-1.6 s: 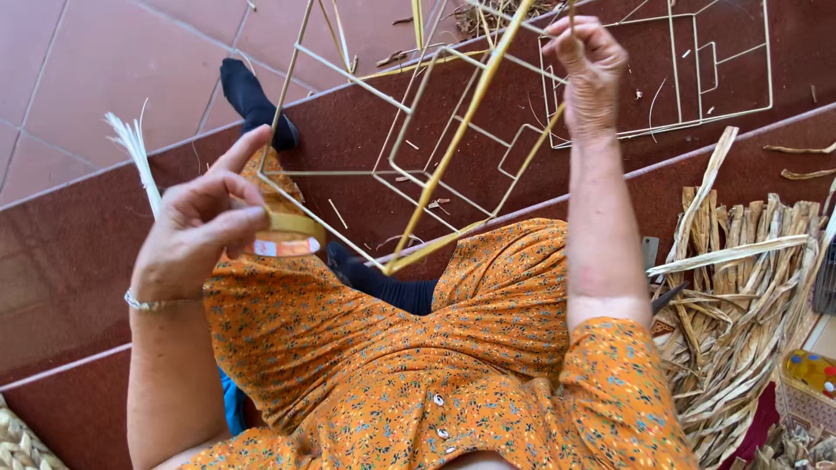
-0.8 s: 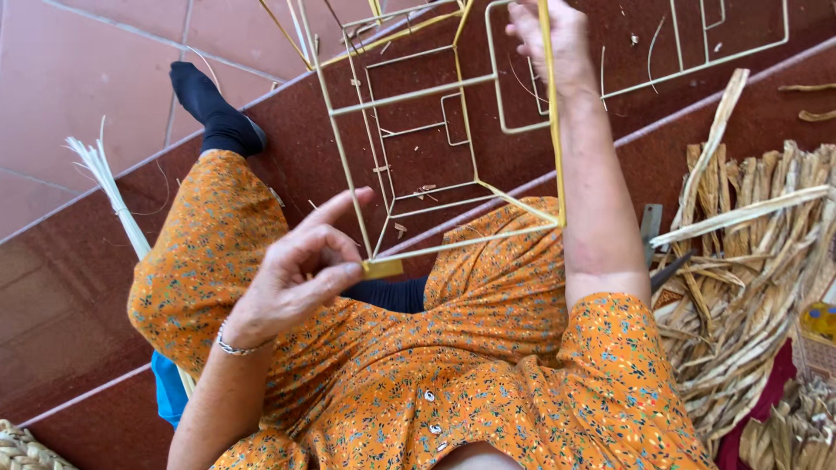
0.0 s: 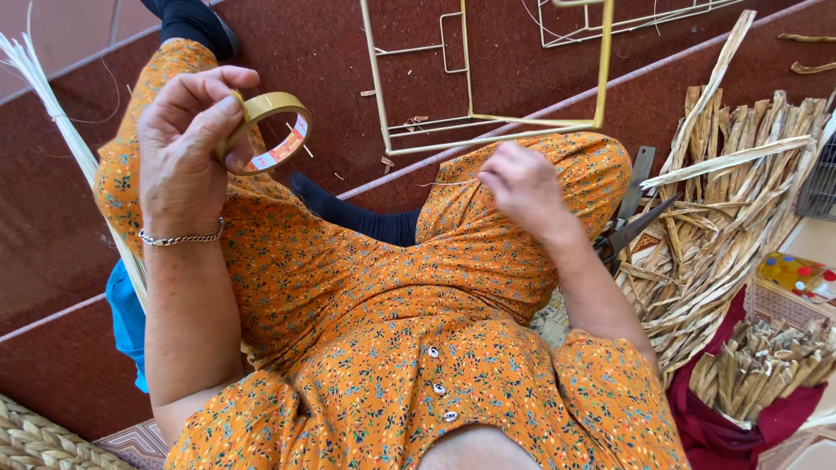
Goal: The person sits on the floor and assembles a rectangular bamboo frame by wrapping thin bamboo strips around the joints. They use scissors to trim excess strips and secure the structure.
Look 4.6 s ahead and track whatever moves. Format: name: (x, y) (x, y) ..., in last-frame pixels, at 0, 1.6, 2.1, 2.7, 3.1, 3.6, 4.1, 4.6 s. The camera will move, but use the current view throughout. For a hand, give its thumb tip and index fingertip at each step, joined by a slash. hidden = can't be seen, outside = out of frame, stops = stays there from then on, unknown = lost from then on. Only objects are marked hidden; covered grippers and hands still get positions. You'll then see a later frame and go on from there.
rectangular wire frame partly wrapped in yellow tape: (486, 63) (486, 63) (486, 63) (486, 63) (486, 63) outside outside outside
roll of yellow tape: (268, 132) (315, 128) (437, 177) (480, 166) (522, 148) (527, 142) (491, 140) (353, 145)
left hand: (231, 102)/(226, 101) (284, 104)/(285, 101) (426, 178)/(431, 168) (462, 221)/(469, 177) (502, 184)/(511, 151) (507, 180)/(515, 152) (501, 181)/(502, 146) (395, 139)/(355, 134)
right hand: (484, 175)/(491, 175) outside (449, 192)/(457, 164) (535, 149)/(539, 149) (595, 99)/(595, 106) (591, 91)/(601, 96) (584, 94)/(604, 94) (591, 91)/(613, 98)

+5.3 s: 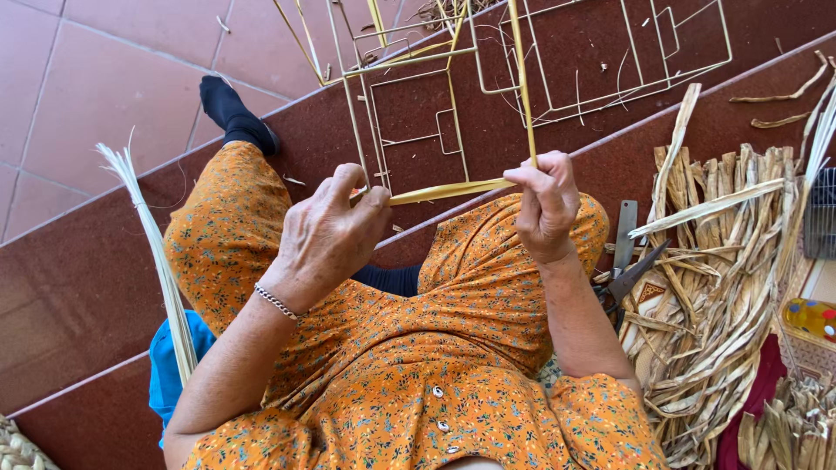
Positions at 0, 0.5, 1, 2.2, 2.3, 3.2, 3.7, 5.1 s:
rectangular wire frame partly wrapped in yellow tape: (434, 89) (420, 86) (404, 81) (373, 81) (374, 73) (382, 77) (385, 72) (411, 86)
roll of yellow tape: (358, 200) (313, 194) hidden (379, 219) (394, 214) (459, 204) (453, 211) (236, 194)
left hand: (383, 209)/(380, 195) (378, 206)/(380, 196) (420, 218)/(414, 211) (445, 221)/(433, 227) (463, 219)/(451, 215) (453, 251)/(441, 223) (447, 244)/(438, 225) (280, 189)/(241, 196)
right hand: (520, 170)/(510, 173) (514, 162)/(515, 166) (538, 131)/(571, 114) (493, 147)/(472, 161) (503, 130)/(481, 147) (506, 146)/(488, 154) (506, 160)/(491, 158) (525, 164)/(532, 148)

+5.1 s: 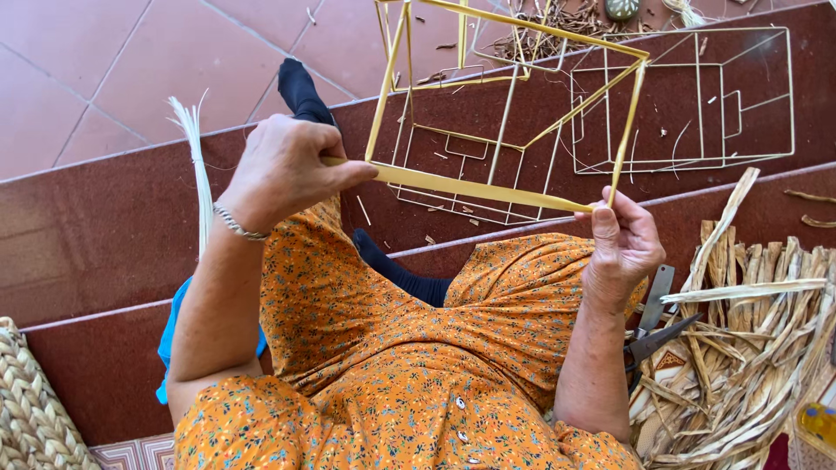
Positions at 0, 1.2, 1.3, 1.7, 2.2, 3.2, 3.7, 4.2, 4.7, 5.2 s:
rectangular wire frame partly wrapped in yellow tape: (496, 107) (513, 109) (516, 108) (519, 110) (520, 110) (496, 95) (508, 86) (459, 118) (454, 123) (458, 127)
roll of yellow tape: (329, 163) hidden hidden hidden hidden (378, 203) (418, 186) (548, 173) (508, 195) (389, 207)
left hand: (370, 169)/(331, 166) (398, 176)/(386, 168) (399, 174)/(387, 166) (421, 186)/(409, 183) (426, 193)/(413, 188) (393, 192)/(385, 187) (413, 196)/(408, 193) (525, 164)/(536, 169) (517, 196)/(514, 194) (379, 199)/(377, 210)
right hand: (600, 207)/(608, 194) (525, 194)/(528, 193) (545, 196)/(551, 193) (620, 178)/(631, 163) (498, 183)/(519, 186) (437, 180)/(441, 170) (461, 129)/(462, 143) (633, 146)/(632, 154) (594, 163)/(595, 155) (596, 159)/(595, 156)

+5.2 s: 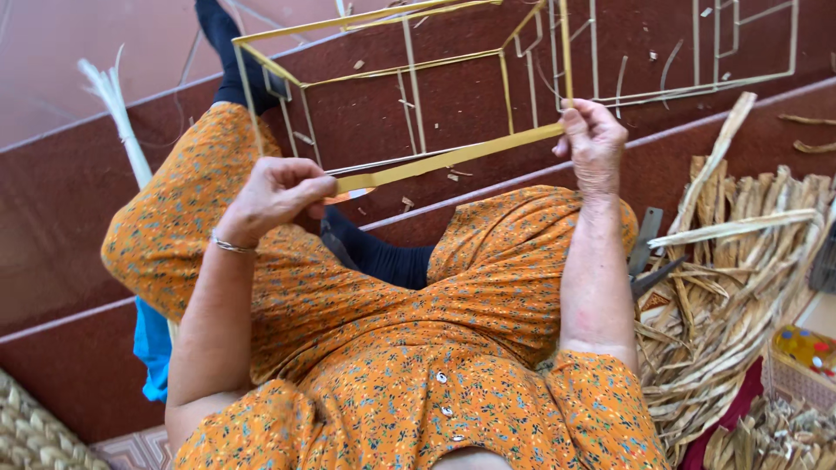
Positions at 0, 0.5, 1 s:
roll of yellow tape: (342, 189) (255, 207) (247, 199)
left hand: (328, 183)/(329, 194) (270, 199)/(250, 206) (279, 190)/(248, 194)

